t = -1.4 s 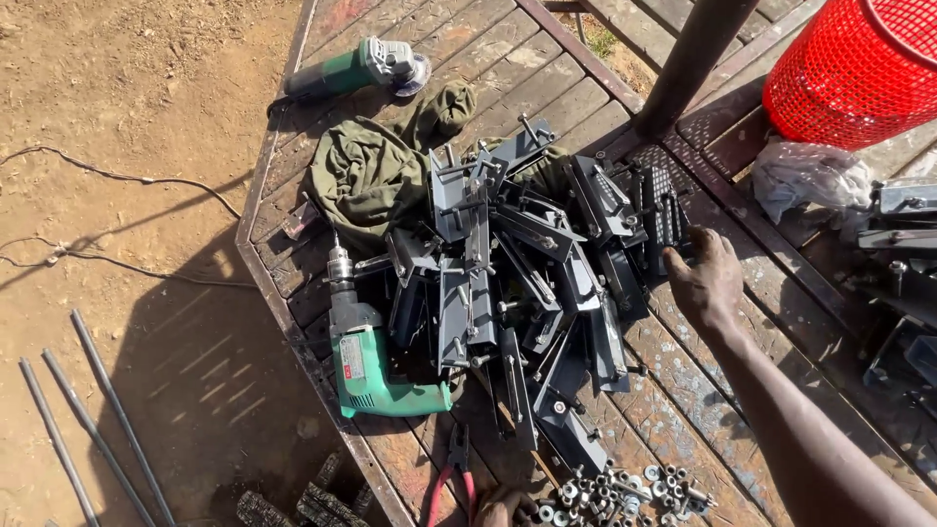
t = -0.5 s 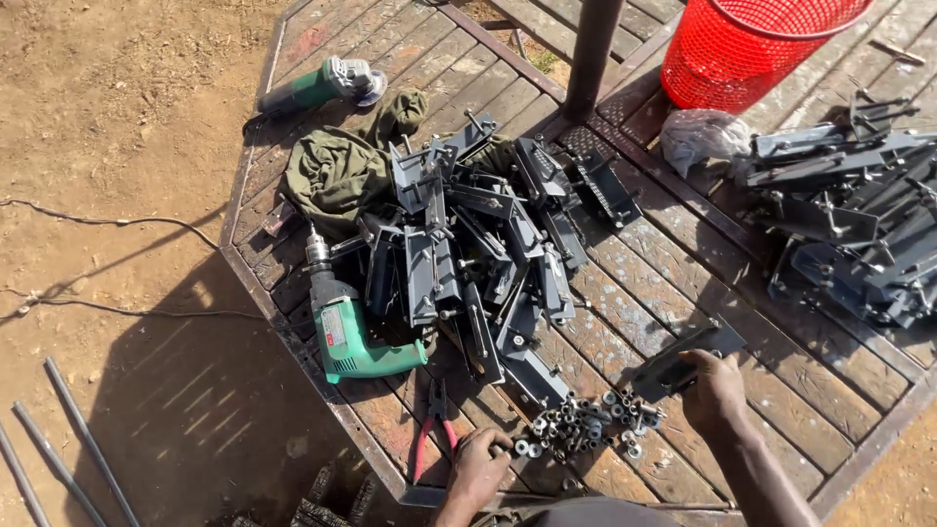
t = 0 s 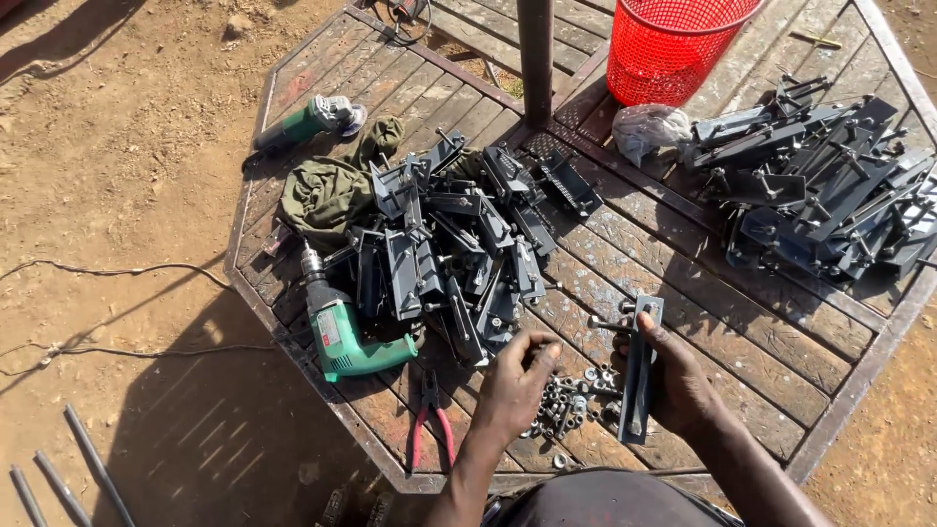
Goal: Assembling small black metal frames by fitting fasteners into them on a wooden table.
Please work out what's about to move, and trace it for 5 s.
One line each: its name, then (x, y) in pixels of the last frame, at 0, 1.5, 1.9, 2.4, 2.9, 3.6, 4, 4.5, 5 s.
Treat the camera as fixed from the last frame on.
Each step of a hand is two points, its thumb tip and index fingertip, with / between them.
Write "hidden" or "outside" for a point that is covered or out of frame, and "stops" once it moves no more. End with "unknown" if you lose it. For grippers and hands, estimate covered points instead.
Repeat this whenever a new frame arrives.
black metal frame with bolts: (638, 369) (625, 395) (629, 393) (643, 365) (644, 364) (641, 367) (642, 366) (640, 362) (617, 369)
left hand: (554, 350)/(557, 351) (586, 364)/(580, 340) (552, 378)/(590, 361) (597, 401)/(593, 402) (593, 393)/(603, 385) (583, 394)/(595, 387) (572, 394)/(602, 378) (569, 388)/(603, 387) (605, 406)/(615, 383)
right hand: (646, 318)/(628, 334) (608, 344)/(611, 357) (612, 344)/(614, 356) (633, 313)/(641, 334) (633, 310)/(641, 331) (628, 313)/(637, 331) (632, 311)/(637, 328) (631, 314)/(635, 330) (629, 313)/(604, 334)

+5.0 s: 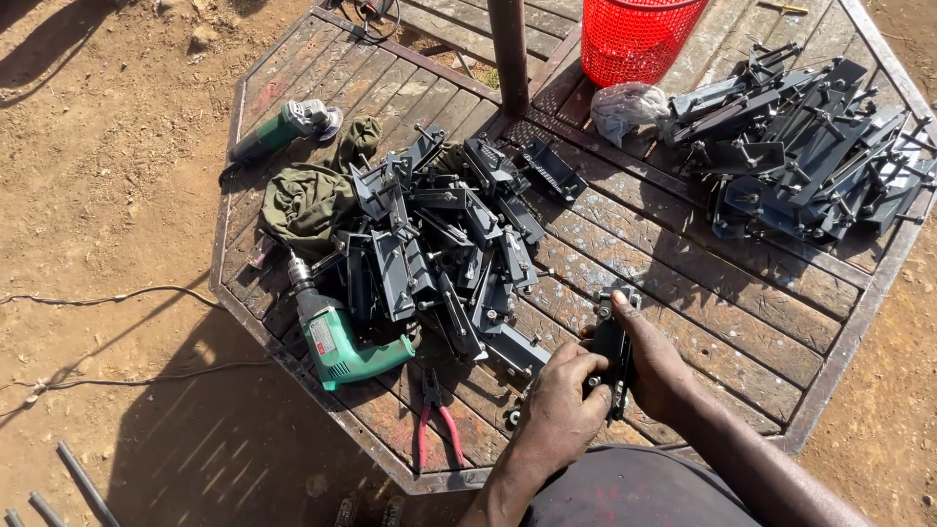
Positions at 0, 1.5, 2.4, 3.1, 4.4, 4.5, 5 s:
black metal frame with bolts: (612, 351) (603, 372) (600, 373) (603, 369) (637, 344) stops
left hand: (604, 390)/(612, 366) (573, 332)/(578, 327) (558, 344)/(582, 322) (561, 364)/(593, 345) (599, 397)/(605, 389) (606, 396)/(603, 388) (608, 393)/(607, 385)
right hand: (619, 295)/(596, 318) (604, 315)/(592, 350) (599, 318)/(590, 341) (602, 317)/(603, 345) (678, 276)/(620, 310) (678, 275)/(620, 310) (683, 270)/(622, 306)

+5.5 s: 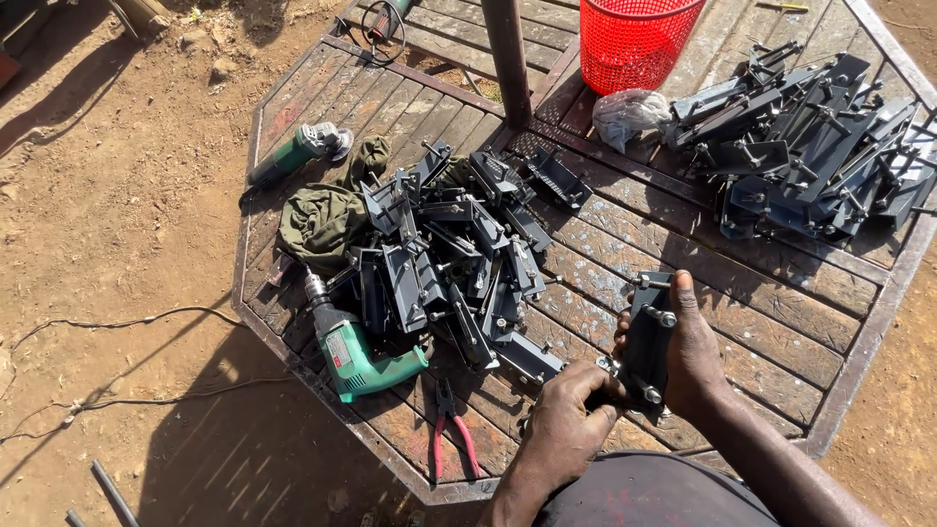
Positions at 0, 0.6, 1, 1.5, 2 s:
left hand: (610, 403)/(619, 394) (626, 398)/(619, 379) (622, 388)/(613, 379) (608, 403)/(627, 393) (622, 395)/(622, 384)

